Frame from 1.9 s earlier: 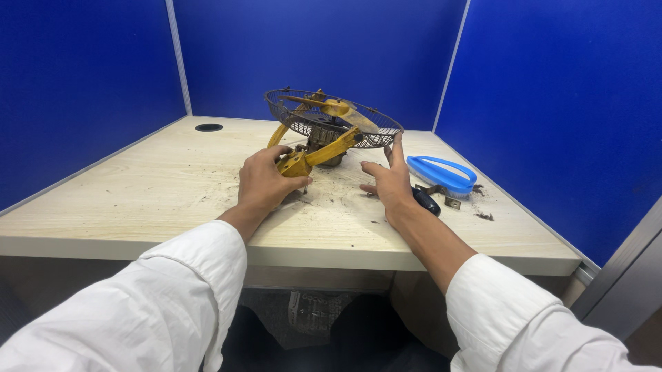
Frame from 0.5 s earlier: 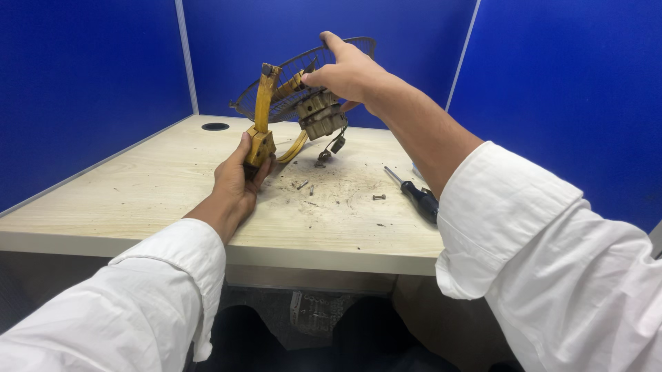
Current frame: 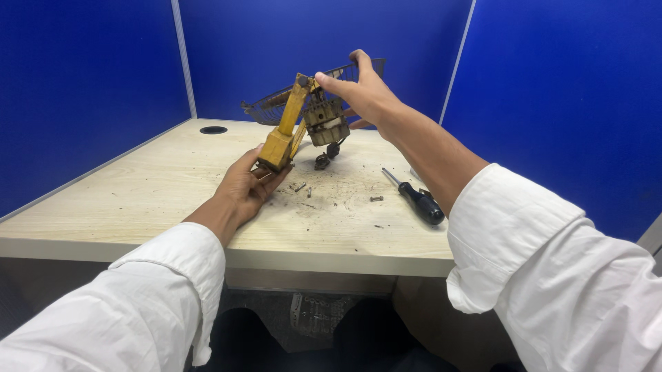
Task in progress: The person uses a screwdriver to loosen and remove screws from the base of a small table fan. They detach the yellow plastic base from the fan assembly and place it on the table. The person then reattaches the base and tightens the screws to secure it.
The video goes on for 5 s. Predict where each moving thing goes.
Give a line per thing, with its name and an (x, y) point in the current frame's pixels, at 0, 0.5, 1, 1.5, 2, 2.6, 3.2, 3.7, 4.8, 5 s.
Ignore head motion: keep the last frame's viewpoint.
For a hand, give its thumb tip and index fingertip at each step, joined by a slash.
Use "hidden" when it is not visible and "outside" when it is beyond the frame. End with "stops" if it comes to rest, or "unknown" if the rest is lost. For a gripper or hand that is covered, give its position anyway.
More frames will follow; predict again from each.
small yellow table fan: (316, 112) (310, 130) (310, 130) (307, 134) (293, 136) (268, 139) stops
left hand: (265, 143)/(271, 152) (287, 154)/(272, 145) (282, 151)/(282, 156) (303, 172)/(280, 154) (324, 180)/(311, 165) (314, 180)/(310, 169) (306, 163)/(309, 157) (286, 160)/(297, 157) (351, 164)/(331, 156) (349, 179)/(333, 167)
right hand: (319, 80)/(352, 54) (344, 110)/(375, 106) (340, 116)/(353, 135) (323, 170)/(329, 160) (348, 171)/(345, 151) (351, 158)/(352, 134) (356, 161)/(364, 141) (323, 198)/(316, 189) (350, 179)/(352, 178) (362, 174)/(363, 176)

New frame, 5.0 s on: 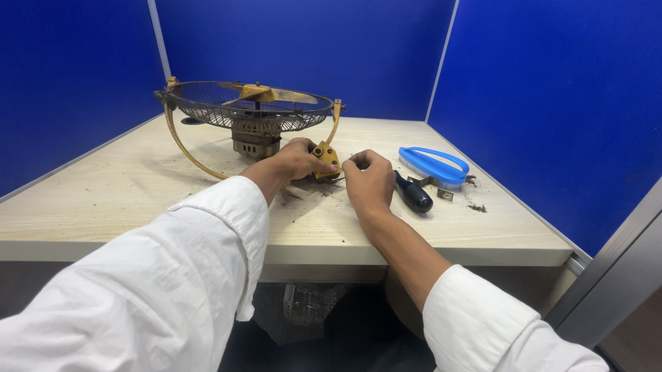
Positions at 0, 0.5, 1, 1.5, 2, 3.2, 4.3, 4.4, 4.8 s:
black-handled screwdriver: (407, 190) (407, 190) (407, 190) (407, 190) (407, 190) (407, 190) (389, 168) (381, 168) (382, 167)
right hand: (348, 165)/(349, 167) (350, 153)/(356, 150) (334, 151)/(340, 144) (329, 155)/(332, 155) (332, 154)/(334, 145) (329, 156)/(337, 142) (389, 175)/(394, 161) stops

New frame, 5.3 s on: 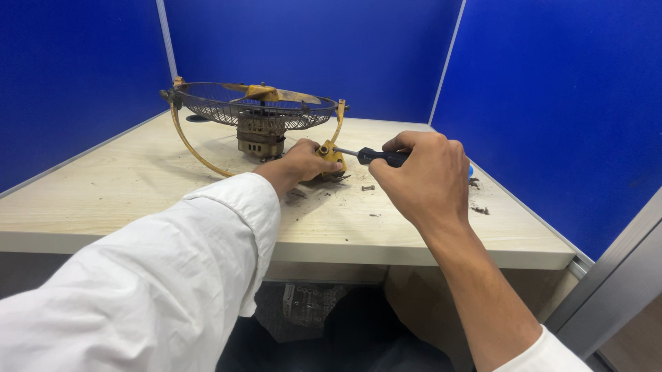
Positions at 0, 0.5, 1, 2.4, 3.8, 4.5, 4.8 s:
black-handled screwdriver: (382, 157) (386, 157) (384, 153) (368, 103) (350, 122) (351, 92) (353, 113)
right hand: (382, 161)/(389, 151) (387, 160)/(395, 148) (385, 157)/(392, 145) (360, 84)/(375, 60) (341, 127)/(347, 93) (344, 87)/(360, 54) (356, 109)/(367, 92)

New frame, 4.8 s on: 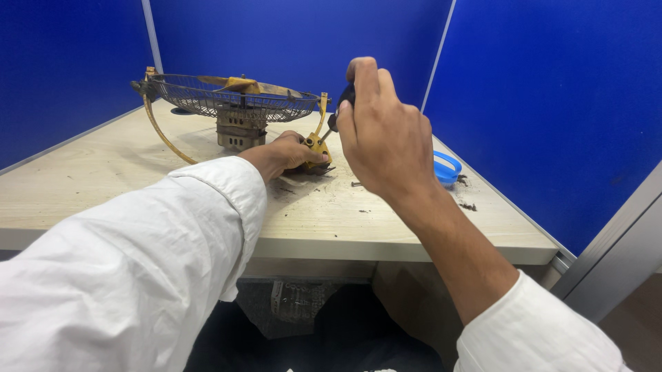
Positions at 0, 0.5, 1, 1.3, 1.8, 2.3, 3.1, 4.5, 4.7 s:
black-handled screwdriver: (343, 103) (351, 115) (345, 112) (348, 105) (358, 107) (351, 95) (332, 103) (351, 103) (344, 98)
right hand: (347, 100)/(358, 82) (342, 115)/(370, 103) (329, 116)/(344, 93) (334, 106)/(348, 74) (352, 102)/(373, 83) (342, 94)/(362, 64) (321, 104)/(337, 74) (347, 80)/(363, 42) (333, 90)/(349, 37)

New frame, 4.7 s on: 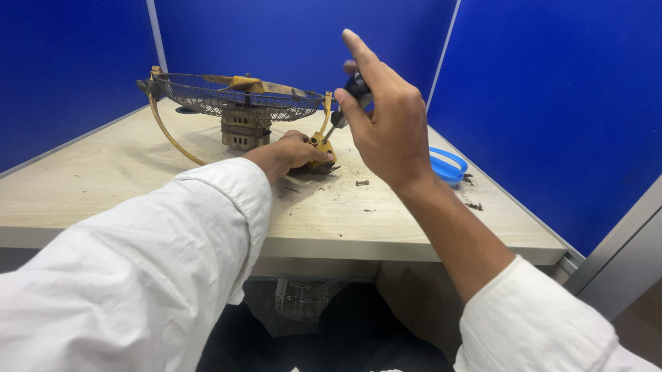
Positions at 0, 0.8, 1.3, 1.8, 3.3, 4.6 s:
black-handled screwdriver: (349, 99) (338, 117) (350, 115) (340, 106) (349, 98) (345, 94)
right hand: (337, 91)/(354, 37) (341, 93)/(341, 51) (340, 100)/(344, 65) (330, 110)/(346, 46) (328, 91)/(353, 32) (333, 98)/(364, 36)

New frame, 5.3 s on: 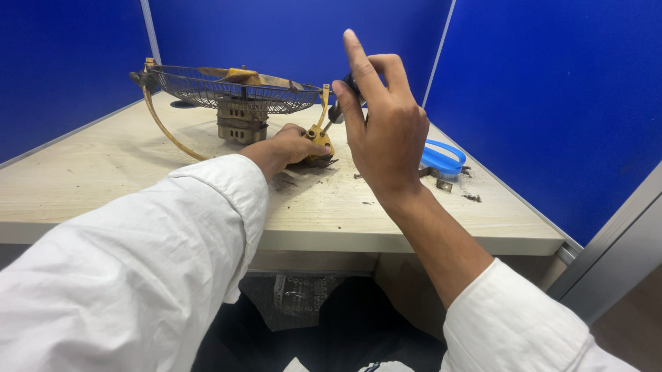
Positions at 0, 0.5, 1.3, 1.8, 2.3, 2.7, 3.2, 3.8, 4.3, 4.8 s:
black-handled screwdriver: (344, 96) (343, 83) (339, 87) (348, 98) (343, 93) (335, 107) (344, 94) (332, 94) (334, 99) (342, 100)
right hand: (335, 80)/(351, 31) (341, 79)/(367, 13) (338, 79)/(350, 31) (348, 74)/(354, 37) (326, 74)/(341, 26) (327, 75)/(324, 53) (333, 82)/(335, 55) (343, 80)/(343, 45) (341, 78)/(338, 44) (332, 86)/(336, 48)

